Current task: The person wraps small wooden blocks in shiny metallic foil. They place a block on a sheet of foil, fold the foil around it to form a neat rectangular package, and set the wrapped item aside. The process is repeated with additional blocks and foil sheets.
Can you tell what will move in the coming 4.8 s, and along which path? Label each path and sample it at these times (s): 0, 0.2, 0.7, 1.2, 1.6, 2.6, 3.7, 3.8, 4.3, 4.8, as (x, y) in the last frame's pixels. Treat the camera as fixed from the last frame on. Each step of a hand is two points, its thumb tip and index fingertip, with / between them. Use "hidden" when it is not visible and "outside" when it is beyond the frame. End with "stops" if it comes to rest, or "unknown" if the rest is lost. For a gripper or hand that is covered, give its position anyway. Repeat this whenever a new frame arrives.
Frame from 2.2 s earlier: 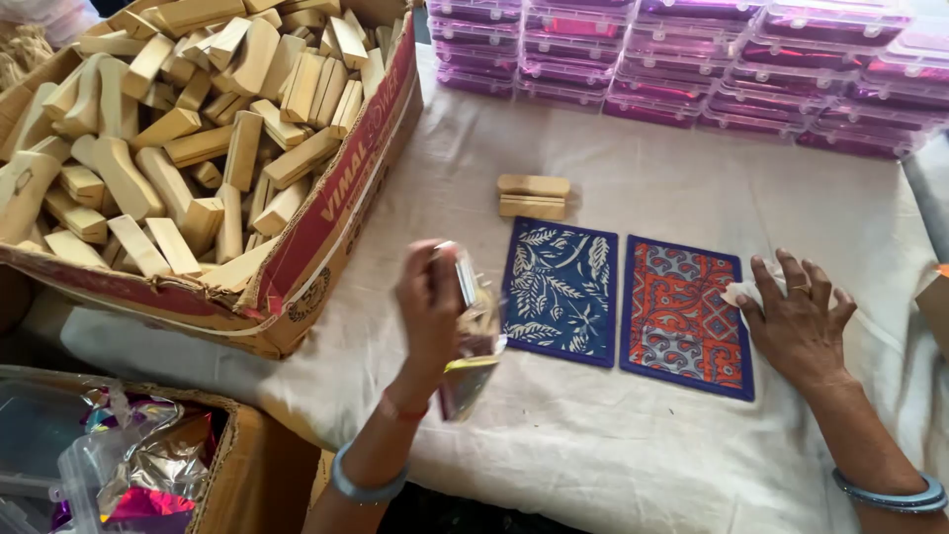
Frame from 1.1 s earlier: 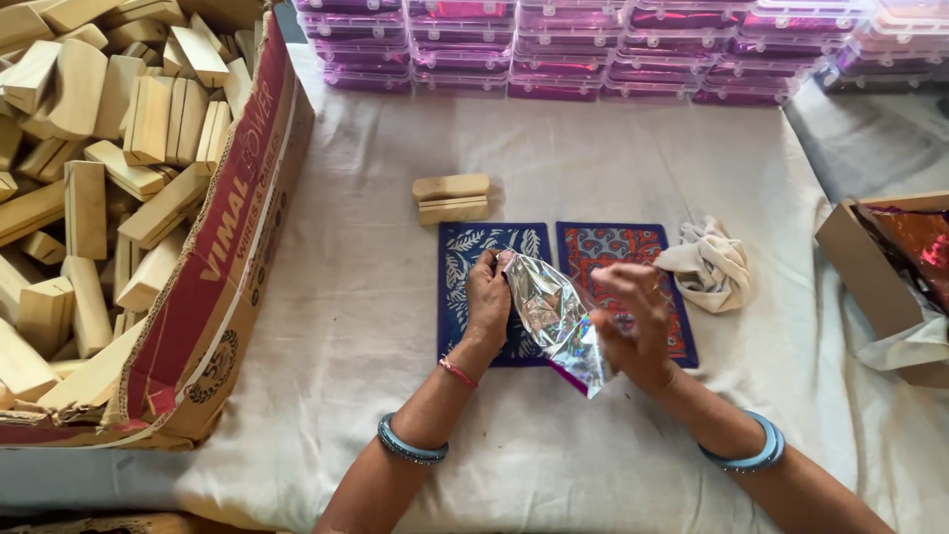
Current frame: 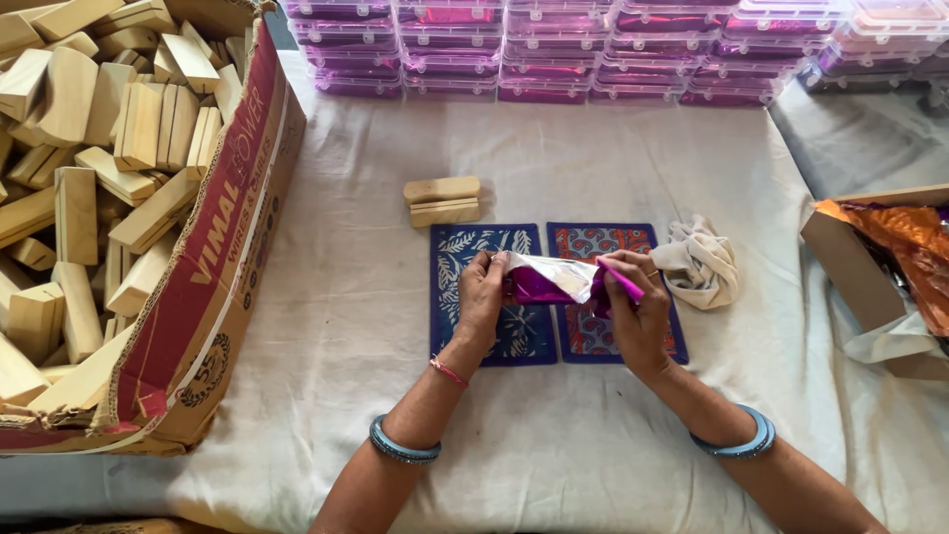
magenta and silver foil sheet: (555, 282) (569, 285) (560, 294) (582, 294) (547, 310) (540, 342) (555, 298) (554, 300) (557, 305) (559, 296)
left hand: (501, 252)/(513, 265) (500, 250)/(512, 263) (477, 238)/(480, 246) (566, 293)/(554, 288) (538, 261)/(539, 282) (518, 298)/(525, 295) (503, 265)/(497, 265) (503, 257)/(491, 247) (570, 292)/(566, 246) (571, 291)/(562, 246)
right hand: (609, 272)/(600, 258) (624, 261)/(613, 255) (636, 252)/(630, 254) (638, 253)/(631, 253) (576, 328)/(571, 311) (596, 297)/(562, 278) (589, 270)/(588, 224) (589, 271)/(588, 229) (581, 272)/(581, 229) (578, 250)/(589, 207)

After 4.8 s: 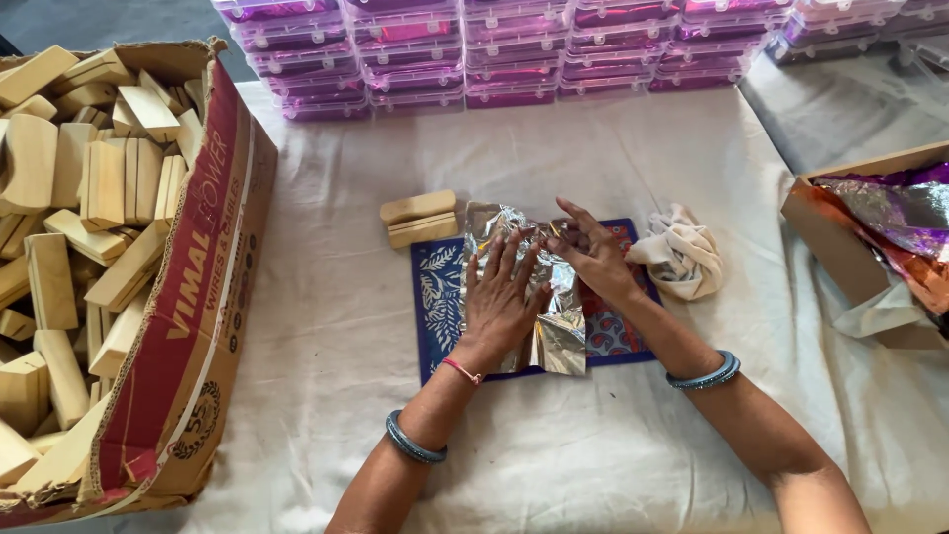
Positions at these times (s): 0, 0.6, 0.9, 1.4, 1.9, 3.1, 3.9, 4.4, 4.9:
magenta and silver foil sheet: (537, 291) (539, 282) (538, 290) (542, 286) (526, 281) (533, 318) (525, 276) (548, 308) (547, 304)
small wooden block: (417, 206) (417, 206) (417, 206) (417, 206) (417, 206) (388, 208) (423, 301) (484, 244) (512, 233)
left hand: (548, 284)/(535, 241) (554, 285)/(533, 242) (558, 291)/(536, 241) (567, 296)/(545, 244) (551, 304)/(545, 242) (564, 298)/(532, 236) (565, 294)/(540, 236) (571, 305)/(538, 244) (564, 288)/(549, 245)
right hand: (550, 243)/(557, 198) (567, 212)/(568, 216) (562, 215)/(566, 214) (562, 217)/(564, 204) (506, 306)/(489, 272) (417, 208)/(407, 189) (489, 291)/(460, 276) (517, 251)/(507, 233) (539, 237)/(531, 221)

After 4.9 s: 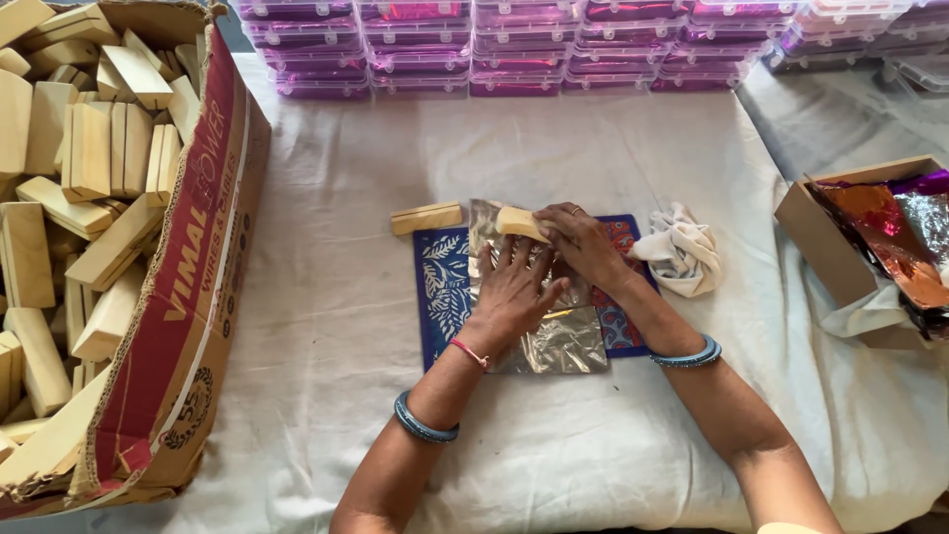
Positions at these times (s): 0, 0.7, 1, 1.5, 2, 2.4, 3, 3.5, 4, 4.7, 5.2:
magenta and silver foil sheet: (549, 297) (532, 302) (533, 298) (532, 300) (527, 297) (539, 298) (548, 278) (546, 285) (542, 282) (544, 283) (551, 276)
small wooden block: (526, 224) (524, 243) (523, 236) (520, 236) (530, 239) (536, 238) (546, 230) (548, 231) (553, 231) (547, 240) (549, 244)
left hand: (567, 282)/(553, 238) (490, 268)/(484, 261) (483, 275)/(473, 263) (492, 250)/(477, 218) (515, 259)/(510, 215) (512, 257)/(509, 228) (507, 219)/(509, 186) (515, 221)/(517, 220) (520, 223)/(521, 221) (515, 224)/(514, 220) (511, 223)/(511, 213)
right hand: (545, 230)/(537, 213) (542, 234)/(533, 219) (533, 255)/(521, 224) (529, 253)/(522, 219) (557, 221)/(561, 200) (571, 214)/(572, 200) (589, 202)/(586, 195) (582, 234)/(581, 211) (573, 239)/(581, 192) (561, 245)/(558, 221) (559, 264)/(575, 226)

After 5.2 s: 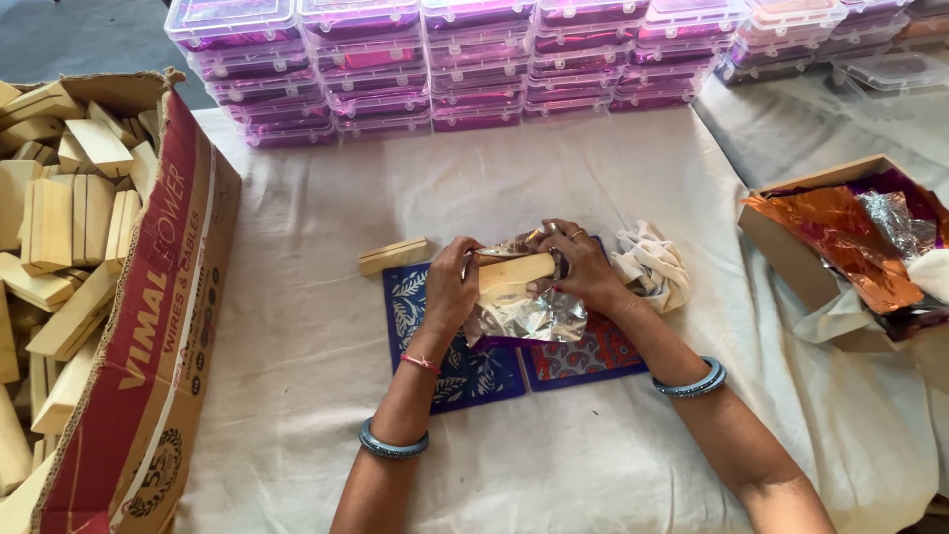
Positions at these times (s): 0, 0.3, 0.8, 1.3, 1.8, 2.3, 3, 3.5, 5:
left hand: (477, 255)/(476, 246) (481, 258)/(483, 251) (487, 275)/(485, 265) (491, 280)/(493, 255) (487, 280)/(491, 266) (441, 248)/(429, 252) (579, 431)/(587, 400) (480, 277)/(459, 242) (489, 289)/(492, 243)
right hand: (529, 290)/(541, 252) (540, 280)/(549, 247) (550, 268)/(555, 238) (573, 265)/(568, 263) (557, 244)/(553, 240) (541, 271)/(541, 261) (542, 271)/(543, 261) (544, 271)/(542, 259) (541, 272)/(538, 251)

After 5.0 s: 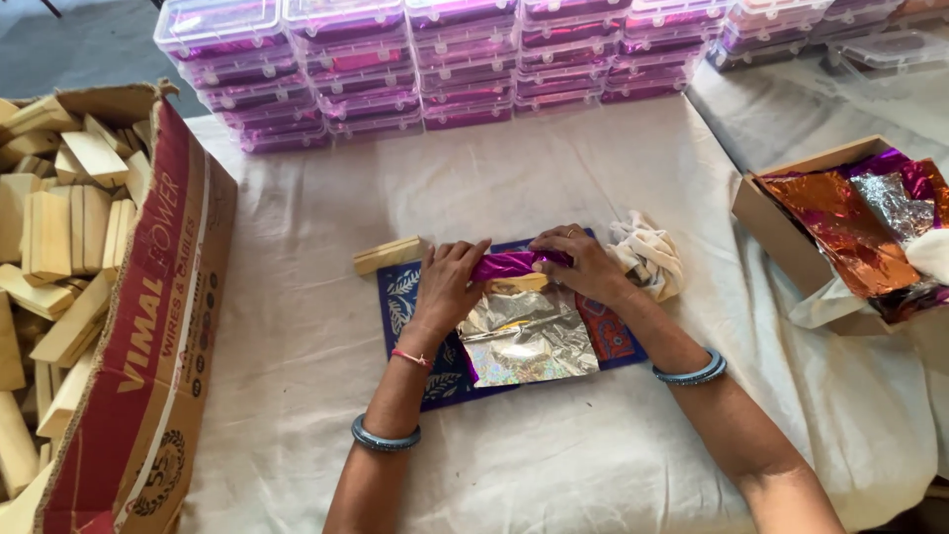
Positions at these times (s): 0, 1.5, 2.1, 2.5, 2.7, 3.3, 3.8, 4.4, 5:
magenta and silver foil sheet: (525, 314) (530, 314) (527, 308) (533, 306) (531, 305) (528, 300) (522, 294) (511, 277) (511, 283)

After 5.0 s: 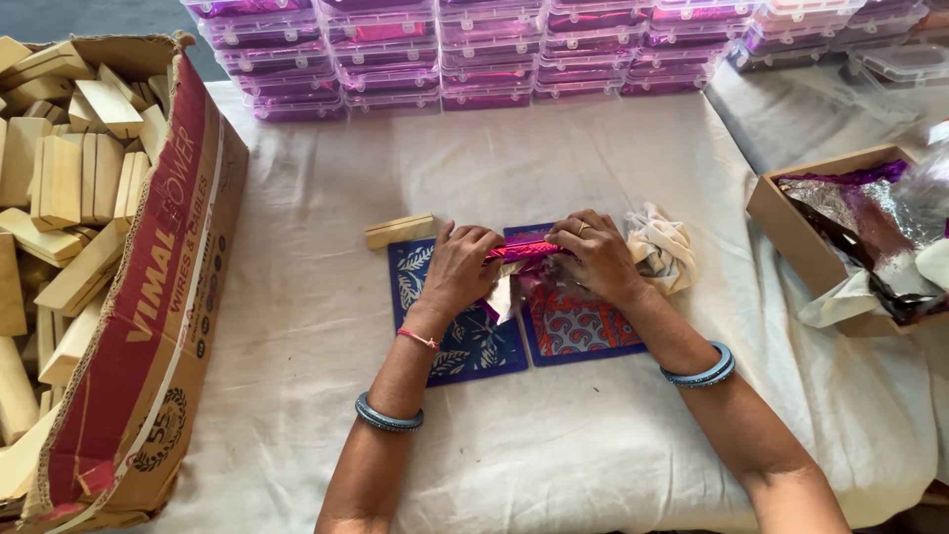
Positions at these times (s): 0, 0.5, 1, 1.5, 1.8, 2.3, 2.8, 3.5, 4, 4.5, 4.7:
left hand: (499, 262)/(500, 241) (498, 268)/(500, 241) (491, 272)/(484, 232) (502, 257)/(496, 224) (503, 264)/(492, 239) (480, 264)/(487, 219) (487, 267)/(490, 262) (463, 322)/(462, 295) (490, 269)/(471, 236) (497, 273)/(489, 260) (499, 278)/(490, 260)

